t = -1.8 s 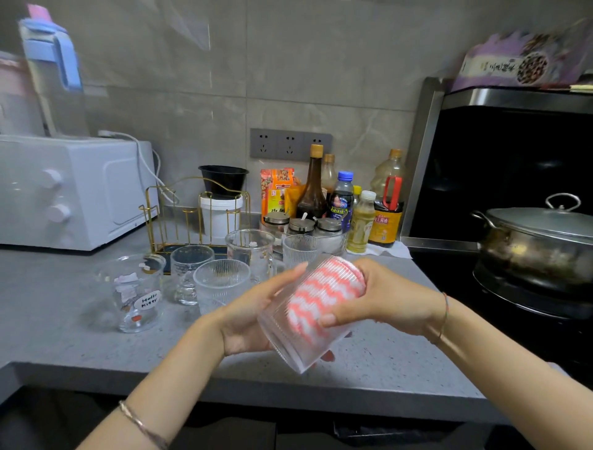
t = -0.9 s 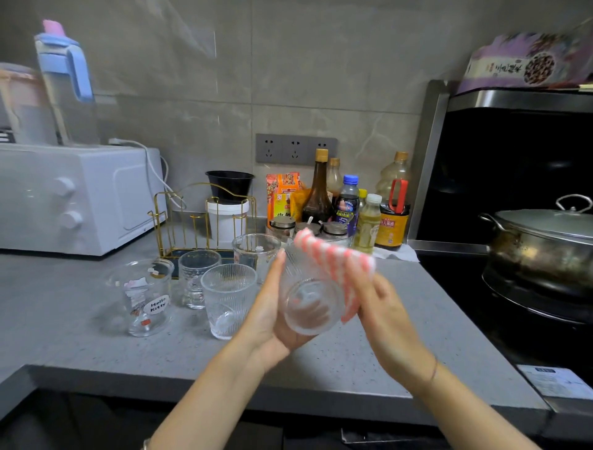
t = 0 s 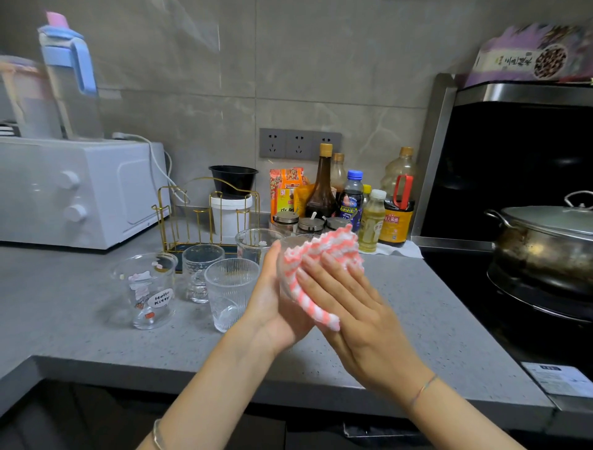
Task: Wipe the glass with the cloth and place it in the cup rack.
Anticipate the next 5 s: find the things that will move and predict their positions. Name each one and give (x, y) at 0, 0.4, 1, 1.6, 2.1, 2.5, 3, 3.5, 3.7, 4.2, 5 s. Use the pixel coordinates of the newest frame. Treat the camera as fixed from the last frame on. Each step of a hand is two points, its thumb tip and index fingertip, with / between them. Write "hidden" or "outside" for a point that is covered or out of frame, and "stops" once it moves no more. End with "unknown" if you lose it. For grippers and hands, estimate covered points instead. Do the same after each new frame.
clear ribbed glass: (304, 269) (308, 276) (291, 270) (311, 299) (332, 309) (329, 298) (337, 289) (319, 271) (324, 269) (329, 267) (330, 273)
pink and white striped cloth: (321, 269) (319, 255) (333, 302) (331, 265) (345, 268) (342, 261) (359, 250) (357, 245) (365, 244) (357, 231) (349, 235)
left hand: (290, 237)/(345, 270) (304, 248)/(346, 273) (285, 240)/(315, 270) (300, 272)/(323, 283) (341, 287)/(351, 294) (350, 321)/(338, 283) (358, 303)/(335, 268) (307, 266)/(351, 272) (312, 259)/(356, 266) (344, 276)/(343, 253) (354, 289)/(342, 252)
right hand: (316, 305)/(301, 264) (316, 288)/(303, 245) (365, 270)/(331, 277) (351, 225)/(309, 240) (322, 250)/(329, 279) (317, 240)/(326, 271) (343, 228)/(347, 257) (346, 211)/(338, 249) (344, 204)/(337, 236) (341, 204)/(342, 238) (337, 210)/(336, 242)

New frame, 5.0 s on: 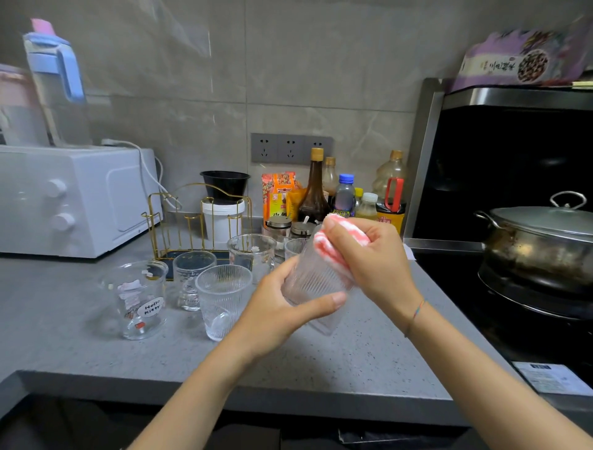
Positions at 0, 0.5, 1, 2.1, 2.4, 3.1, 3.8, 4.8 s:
clear ribbed glass: (321, 278) (315, 267) (312, 289) (211, 184) (175, 160) (163, 163) (169, 217) (164, 217)
pink and white striped cloth: (338, 241) (358, 240) (361, 322) (366, 326) stops
left hand: (344, 295)/(332, 257) (293, 255)/(345, 269) (298, 274)/(325, 291) (206, 168)/(248, 196) (111, 171)/(128, 180) (131, 248)/(136, 257) (132, 247)/(127, 269) (131, 246)/(139, 260)
right hand: (326, 215)/(326, 247) (365, 211)/(335, 227) (357, 307)/(352, 316) (210, 205)/(240, 152) (175, 162)/(204, 133) (154, 149)/(183, 137) (156, 205)/(179, 198) (164, 208)/(165, 204)

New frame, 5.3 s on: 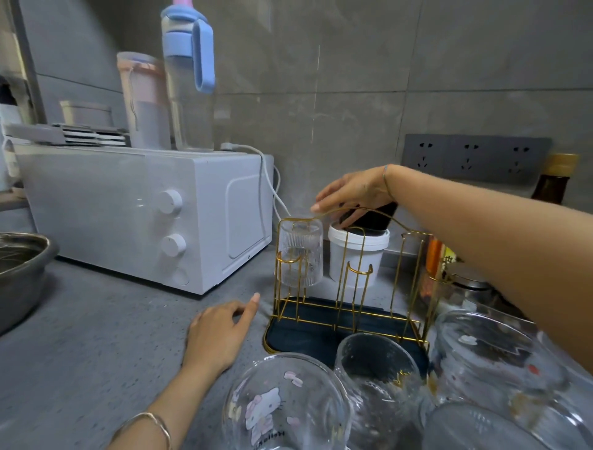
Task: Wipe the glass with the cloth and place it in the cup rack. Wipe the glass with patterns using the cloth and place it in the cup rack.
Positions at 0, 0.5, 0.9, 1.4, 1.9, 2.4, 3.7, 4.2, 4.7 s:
Hello Kitty patterned glass: (287, 408) (287, 408) (287, 408) (283, 439) outside outside outside outside outside
left hand: (257, 294)/(254, 306) (244, 270)/(271, 293) outside/(323, 347) outside/(253, 332) unknown
right hand: (313, 214)/(312, 209) (442, 286)/(399, 253) outside outside unknown

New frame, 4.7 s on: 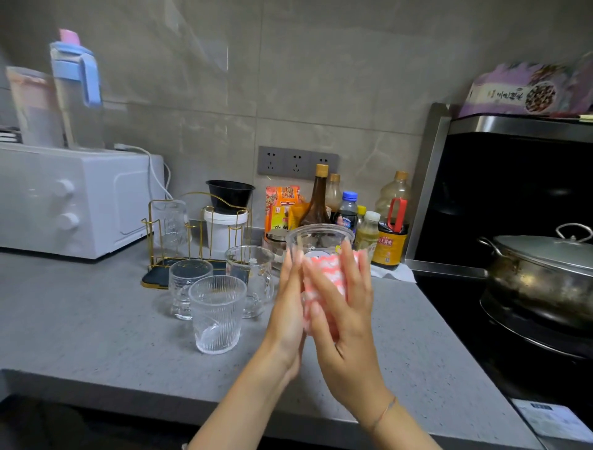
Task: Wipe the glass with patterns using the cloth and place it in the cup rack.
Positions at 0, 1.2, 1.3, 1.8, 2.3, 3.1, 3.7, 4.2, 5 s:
pink and white striped cloth: (329, 283) (319, 263) (307, 290) (326, 258) (324, 256) (327, 257) (314, 279) (301, 299) (305, 296)
Hello Kitty patterned glass: (317, 269) (306, 276) (299, 264) (313, 279) (309, 275) (310, 280) (310, 270) (300, 261) (296, 266)
left hand: (308, 251)/(321, 251) (291, 252)/(324, 251) (284, 244)/(333, 255) (299, 256)/(326, 256) (294, 247)/(335, 254) (295, 250)/(333, 251) (289, 242)/(332, 248) (275, 233)/(326, 243) (277, 236)/(331, 255)
right hand: (312, 295)/(309, 252) (317, 254)/(315, 210) (301, 283)/(299, 235) (324, 239)/(323, 200) (326, 261)/(312, 226) (323, 266)/(309, 234) (312, 294)/(298, 255) (298, 318)/(281, 279) (299, 314)/(288, 270)

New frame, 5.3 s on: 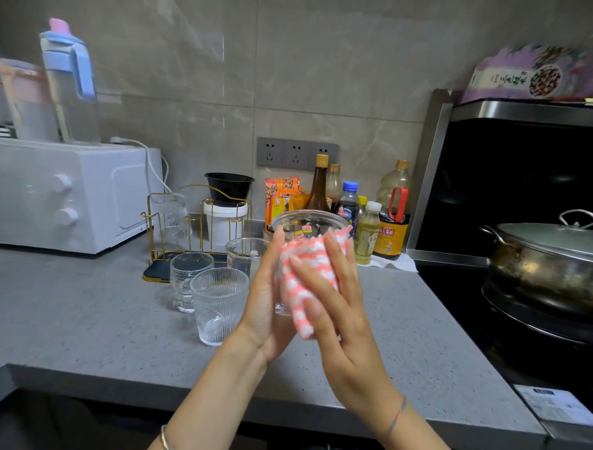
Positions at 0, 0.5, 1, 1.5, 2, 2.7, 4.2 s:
pink and white striped cloth: (313, 276) (306, 291) (328, 257) (306, 307) (317, 257) (325, 269) (311, 290)
Hello Kitty patterned glass: (308, 262) (294, 262) (311, 280) (299, 264) (302, 276) (307, 275) (303, 264)
left hand: (284, 230)/(337, 244) (273, 229)/(331, 247) (294, 243)/(337, 251) (279, 231)/(332, 259) (288, 236)/(332, 244) (291, 239)/(336, 251) (281, 238)/(324, 247)
right hand: (311, 288)/(294, 251) (300, 306)/(290, 263) (325, 266)/(317, 224) (297, 322)/(286, 275) (311, 263)/(300, 224) (320, 274)/(311, 232) (310, 305)/(298, 264)

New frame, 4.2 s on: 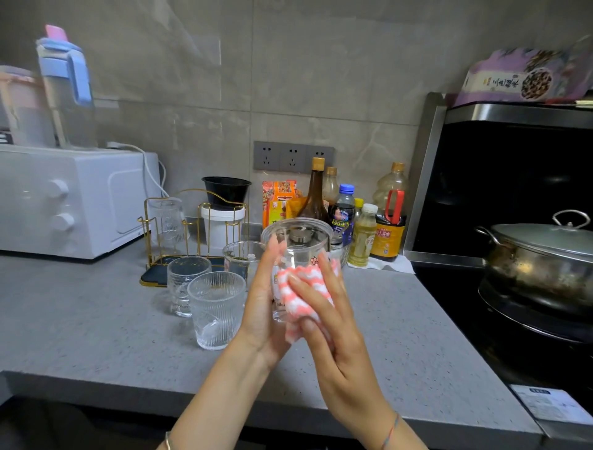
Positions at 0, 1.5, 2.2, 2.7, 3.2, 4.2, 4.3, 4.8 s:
pink and white striped cloth: (306, 292) (316, 299) (323, 297) (399, 249) (342, 290) (334, 320) (337, 323) (334, 312)
Hello Kitty patterned glass: (298, 267) (303, 273) (297, 267) (302, 296) (307, 319) (323, 308) (329, 316) (334, 307)
left hand: (276, 242)/(319, 250) (286, 242)/(340, 256) (277, 243)/(333, 246) (290, 261)/(332, 281) (309, 287)/(342, 304) (324, 273)/(317, 283) (330, 294)/(315, 289) (302, 267)/(335, 307)
right hand: (305, 307)/(293, 267) (274, 337)/(302, 253) (290, 314)/(313, 249) (409, 218)/(380, 220) (333, 314)/(325, 301) (309, 355)/(302, 314) (313, 365)/(303, 326) (325, 341)/(315, 317)

